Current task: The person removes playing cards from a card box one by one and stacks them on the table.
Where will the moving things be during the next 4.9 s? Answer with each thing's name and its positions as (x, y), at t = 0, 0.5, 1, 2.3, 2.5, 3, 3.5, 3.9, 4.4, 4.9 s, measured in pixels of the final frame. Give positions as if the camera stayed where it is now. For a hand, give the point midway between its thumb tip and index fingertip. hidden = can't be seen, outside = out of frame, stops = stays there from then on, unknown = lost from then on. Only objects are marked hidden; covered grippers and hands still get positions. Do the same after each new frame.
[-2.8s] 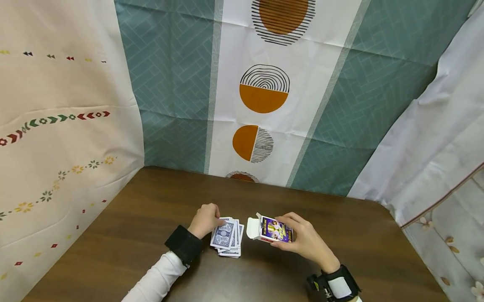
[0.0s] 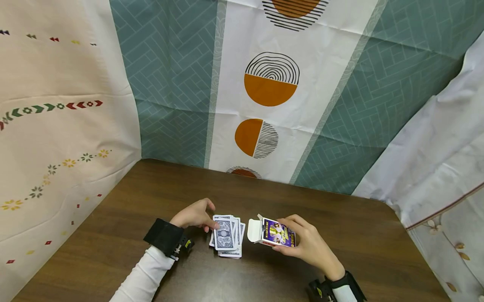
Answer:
blue-backed playing card: hidden hidden hidden (247, 225) (243, 220) (219, 223) (223, 230) stops
left hand: (214, 219) (213, 221) (246, 225) (238, 222) (229, 217) (216, 208) (216, 216) (246, 230) (249, 242) (248, 235)

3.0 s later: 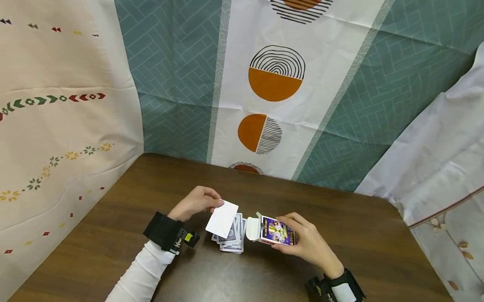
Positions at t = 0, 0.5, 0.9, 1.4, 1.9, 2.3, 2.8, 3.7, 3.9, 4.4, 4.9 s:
blue-backed playing card: hidden hidden hidden hidden (253, 228) (243, 218) (230, 212) (223, 223) (222, 230) stops
left hand: (219, 203) (218, 212) (249, 226) (252, 238) (250, 231) (231, 215) (220, 204) (220, 208) (221, 212) (227, 212) (254, 232)

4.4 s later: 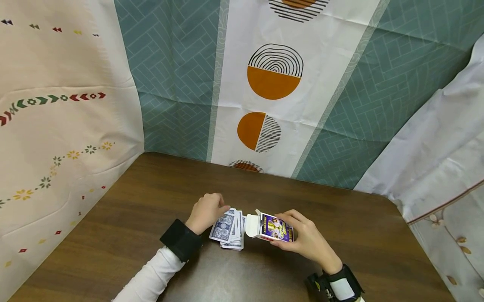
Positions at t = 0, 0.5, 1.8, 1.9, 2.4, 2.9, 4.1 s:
blue-backed playing card: hidden hidden (244, 207) (239, 203) (226, 205) (225, 222) (222, 224)
left hand: (227, 210) (254, 228) (230, 205) (226, 200) (216, 192) (221, 207) (250, 235)

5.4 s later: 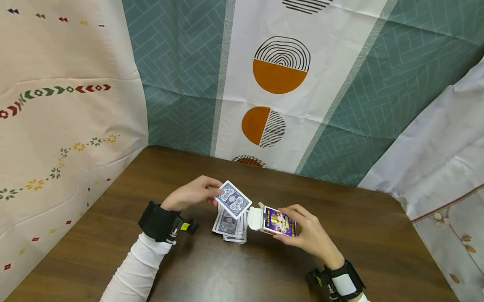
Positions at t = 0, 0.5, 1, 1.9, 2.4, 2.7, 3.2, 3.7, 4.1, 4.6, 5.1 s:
blue-backed playing card: (233, 200) (222, 216) (224, 221) (222, 223) (221, 225) (221, 225) (221, 225) hidden hidden hidden hidden
blue-backed playing card: hidden hidden hidden (257, 219) (246, 210) (239, 207) (227, 205) (223, 219) stops
left hand: (221, 194) (221, 201) (220, 207) (253, 226) (233, 208) (226, 203) (221, 195) (225, 204) (222, 202) (253, 217) (252, 226)

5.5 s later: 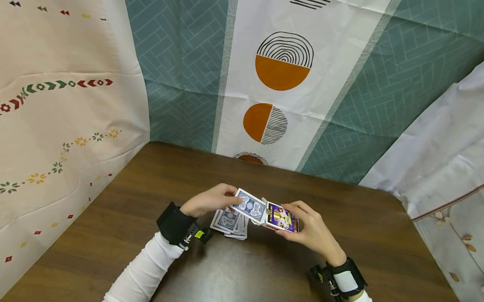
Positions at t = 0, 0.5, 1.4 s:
purple playing card box: (282, 218) (282, 219) (284, 231)
blue-backed playing card: (249, 205) (238, 197) (228, 214)
left hand: (240, 203) (229, 191) (226, 200)
right hand: (277, 221) (276, 221) (278, 231)

